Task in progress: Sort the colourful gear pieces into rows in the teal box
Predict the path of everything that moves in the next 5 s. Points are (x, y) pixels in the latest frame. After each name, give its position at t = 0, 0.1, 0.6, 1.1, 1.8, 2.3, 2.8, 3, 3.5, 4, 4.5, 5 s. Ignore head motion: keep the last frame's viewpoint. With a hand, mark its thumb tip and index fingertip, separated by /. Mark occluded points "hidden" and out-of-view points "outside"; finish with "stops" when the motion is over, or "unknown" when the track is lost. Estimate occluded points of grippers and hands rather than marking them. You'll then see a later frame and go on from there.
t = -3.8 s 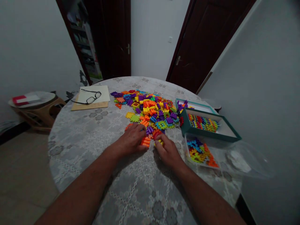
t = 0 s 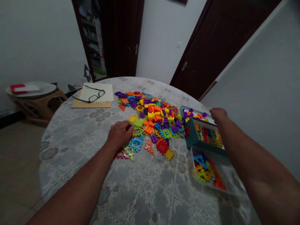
handful of purple and orange blocks: (154, 138) (154, 138) (155, 137) (154, 138) (149, 131) (150, 134) (163, 130) (165, 125) (158, 127) (151, 124) (148, 123) (145, 123)
left hand: (132, 127)/(133, 128) (133, 128)/(133, 128) (139, 132)/(139, 131) (139, 132)/(140, 131) stops

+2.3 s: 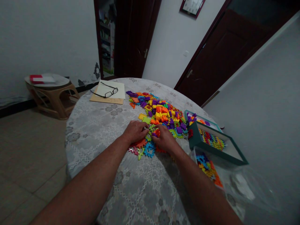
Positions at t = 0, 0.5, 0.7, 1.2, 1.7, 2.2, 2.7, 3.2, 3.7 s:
handful of purple and orange blocks: (157, 132) (170, 129) (172, 125) (164, 126) (158, 123) (155, 122) (152, 122) (152, 123) (159, 118)
right hand: (154, 136)/(154, 128) (170, 121)/(170, 127) (173, 120)/(173, 123) (163, 126)/(165, 127) (159, 123)/(159, 121) (156, 123)/(155, 120) (155, 122)/(155, 121) (154, 124)/(153, 122) (161, 122)/(160, 122)

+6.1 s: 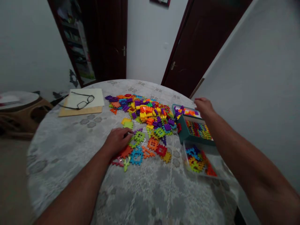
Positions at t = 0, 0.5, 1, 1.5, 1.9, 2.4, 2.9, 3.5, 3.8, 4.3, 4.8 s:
blue square gear piece: (136, 156) (136, 156) (140, 156) (149, 151) (154, 154) (150, 154) (144, 166) (142, 162) (143, 162) (142, 161) (141, 164)
solid orange square gear piece: (126, 152) (128, 152) (131, 152) (143, 146) (143, 146) (138, 148) (144, 166) (141, 161) (142, 161) hidden hidden
red square gear piece: (161, 150) (161, 150) (161, 150) (161, 150) (161, 150) (161, 150) (161, 150) (161, 150) (161, 150) (147, 158) (143, 162)
left hand: (131, 136)/(132, 135) (126, 154)/(130, 139) (134, 164)/(134, 150) (143, 156)/(141, 148) (143, 153)/(140, 148) (140, 155)/(140, 153) (141, 169)/(142, 168) (138, 164)/(140, 160) (139, 164)/(142, 161) (140, 162)/(144, 159) (141, 163)/(144, 162)
right hand: (189, 101)/(188, 100) (140, 181)/(135, 172) (142, 173)/(139, 173) (153, 165)/(149, 164) (160, 154)/(156, 150) (156, 155)/(153, 151) (150, 165)/(147, 163) (162, 155)/(162, 150) (162, 154)/(160, 145) (153, 162)/(148, 159) (148, 165)/(143, 162)

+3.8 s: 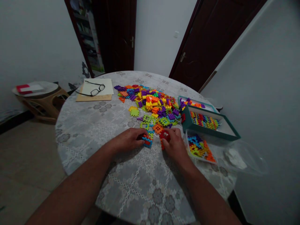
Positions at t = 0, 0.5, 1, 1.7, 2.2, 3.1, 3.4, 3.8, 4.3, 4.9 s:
red square gear piece: (164, 135) (151, 139) (148, 142) (147, 142) (147, 142) (146, 138) stops
yellow square gear piece: (171, 140) (171, 140) (171, 140) (171, 140) (167, 137) (145, 146) stops
perforated orange square gear piece: (158, 129) (158, 129) (158, 129) (158, 129) (158, 129) (158, 129) (158, 129) (157, 128) (160, 130) (145, 147)
left hand: (144, 143)/(147, 141) (145, 141)/(148, 140) (145, 142)/(148, 143) (144, 146)/(148, 144) (141, 147)/(146, 144) (141, 147)/(144, 144) (142, 147)/(144, 143) (140, 145)/(145, 142) (140, 146)/(144, 142) (140, 148)/(145, 144)
right hand: (165, 138)/(163, 130) (156, 142)/(152, 139) (151, 144)/(147, 141) (158, 143)/(152, 139) (171, 141)/(170, 138) (152, 145)/(151, 144) (151, 144)/(150, 143) (158, 137)/(157, 130) (165, 133)/(164, 134) (151, 147)/(149, 146)

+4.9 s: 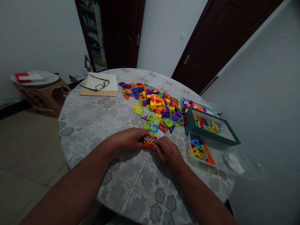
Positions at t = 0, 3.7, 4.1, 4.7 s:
red triangular gear piece: hidden (126, 138) (127, 138) (151, 140)
left hand: (144, 147)/(149, 143) (132, 121)/(132, 119) (123, 142)/(126, 135) (146, 141)/(147, 140)
right hand: (155, 146)/(152, 146) (215, 124)/(214, 130) (218, 121)/(221, 123) (164, 148)/(165, 146)

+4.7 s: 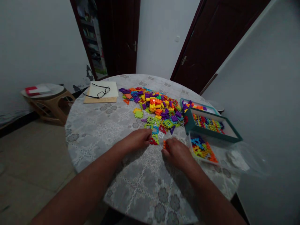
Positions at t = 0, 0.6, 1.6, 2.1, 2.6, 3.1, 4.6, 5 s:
red triangular gear piece: (152, 142) (153, 148) (151, 154) (142, 148) (151, 143) stops
green triangular gear piece: (156, 138) (151, 143) (148, 135) (152, 145) (160, 144) hidden (158, 141) (158, 141)
orange triangular gear piece: (165, 145) (155, 149) (152, 155) (145, 149) (154, 145) stops
left hand: (147, 143)/(148, 141) (151, 149)/(154, 145) (144, 154)/(148, 153) (138, 148)/(141, 146) (146, 144)/(147, 143) (151, 144)/(148, 143) (151, 145)/(151, 145) (151, 145)/(153, 143)
right hand: (165, 148)/(166, 147) (159, 147)/(154, 146) (152, 137)/(147, 135) (150, 149)/(150, 146) (160, 147)/(159, 143) (159, 143)/(157, 144) (166, 138)/(166, 137) (168, 138)/(168, 135)

